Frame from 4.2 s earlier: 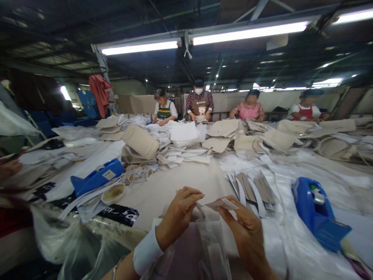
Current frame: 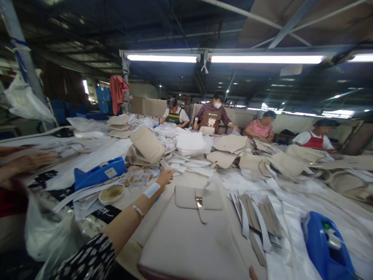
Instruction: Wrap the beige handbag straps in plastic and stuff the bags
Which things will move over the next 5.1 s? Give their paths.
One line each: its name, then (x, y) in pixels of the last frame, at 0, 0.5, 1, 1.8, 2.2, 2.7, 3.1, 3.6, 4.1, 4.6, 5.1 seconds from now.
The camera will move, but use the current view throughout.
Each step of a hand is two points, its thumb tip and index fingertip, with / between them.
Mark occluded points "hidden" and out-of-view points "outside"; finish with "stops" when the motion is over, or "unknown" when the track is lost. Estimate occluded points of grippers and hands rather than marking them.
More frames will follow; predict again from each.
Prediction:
beige handbag with gold clasp: hidden (188, 232) (186, 241) (185, 234) (193, 229) (186, 240) (184, 238) (199, 236) (200, 238) (196, 244) (192, 248)
left hand: (179, 170)/(179, 171) (159, 207)/(168, 217) (168, 212)/(171, 214) (177, 260)/(194, 240) (178, 271)/(194, 255) (186, 233)/(196, 227) (227, 209)/(224, 209) (234, 210)/(222, 200) (231, 197)/(219, 194) (229, 199)/(218, 196) (224, 196)/(214, 194)

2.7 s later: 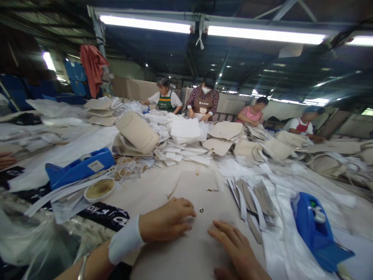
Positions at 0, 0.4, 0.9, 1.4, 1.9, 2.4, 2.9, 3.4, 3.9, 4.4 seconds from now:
beige handbag with gold clasp: (189, 233) (189, 232) (208, 232) (208, 233) (204, 239) (199, 243) (194, 236) (197, 237) (197, 231) (195, 223)
left hand: (191, 230)/(201, 222) (230, 199)/(227, 199) (238, 200)/(225, 191) (236, 188)/(223, 185) (233, 189)/(221, 187) (227, 186)/(216, 185) (225, 186)/(220, 189) (229, 195)/(223, 197) (220, 186)/(217, 187) (186, 195)/(184, 181)
right hand: (219, 271)/(207, 236) outside/(197, 248) (255, 248)/(246, 220) (241, 236)/(233, 215) (230, 257)/(235, 221) (232, 268)/(233, 235) (241, 264)/(228, 226) (247, 256)/(231, 229) (220, 222)/(212, 216) (220, 224)/(203, 210)

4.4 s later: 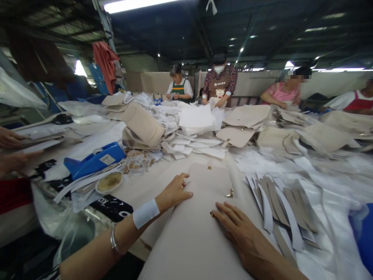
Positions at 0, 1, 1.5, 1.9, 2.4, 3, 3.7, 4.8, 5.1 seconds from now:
beige handbag with gold clasp: (201, 229) (203, 216) (205, 222) (207, 225) (208, 227) (210, 224) (208, 219) stops
left hand: (192, 195)/(190, 178) (213, 234)/(217, 205) (214, 247)/(223, 210) (216, 252)/(226, 220) (215, 250)/(225, 221) (209, 201)/(217, 200) (231, 201)/(235, 201) (242, 194)/(239, 191) (243, 190)/(244, 188)
right hand: (233, 235)/(212, 214) (215, 234)/(206, 206) (225, 225)/(215, 209) (232, 217)/(219, 205) (231, 204)/(225, 197) (243, 212)/(236, 213) (246, 214)/(238, 214) (248, 196)/(244, 194) (249, 190)/(245, 191)

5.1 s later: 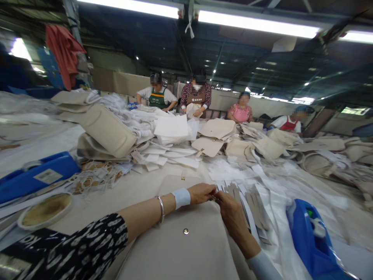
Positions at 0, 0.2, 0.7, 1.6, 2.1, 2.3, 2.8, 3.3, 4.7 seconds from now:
beige handbag with gold clasp: (182, 236) (182, 236) (182, 234) (182, 233) (182, 230) (183, 230) (183, 227) (184, 223) (182, 223)
left hand: (214, 199)/(215, 197) (214, 198)/(214, 197) (213, 198)/(211, 198) (213, 192)/(211, 192) (209, 198)/(211, 197) (207, 201)/(211, 202) (206, 197)/(208, 203) (207, 195)/(210, 196) (199, 198)/(200, 200)
right hand: (219, 199)/(215, 200) (219, 197)/(217, 201) (219, 195)/(216, 200) (212, 190)/(214, 196) (215, 195)/(214, 195) (215, 194)/(214, 195) (215, 192)/(216, 195) (217, 191)/(218, 194) (214, 194)/(218, 197)

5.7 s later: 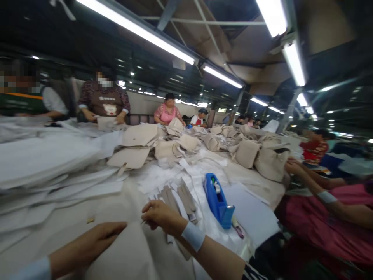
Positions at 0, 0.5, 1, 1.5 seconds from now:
beige handbag with gold clasp: (119, 258) outside outside (75, 279)
left hand: (125, 230)/(132, 237) (119, 267)/(121, 266) unknown
right hand: (140, 219)/(143, 212) (139, 221)/(142, 219) (129, 217)/(135, 217) (127, 214)/(126, 226)

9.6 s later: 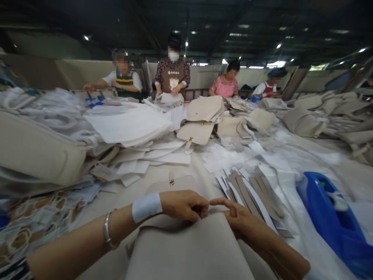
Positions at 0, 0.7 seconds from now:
left hand: (197, 222)/(202, 221) (184, 229)/(187, 224)

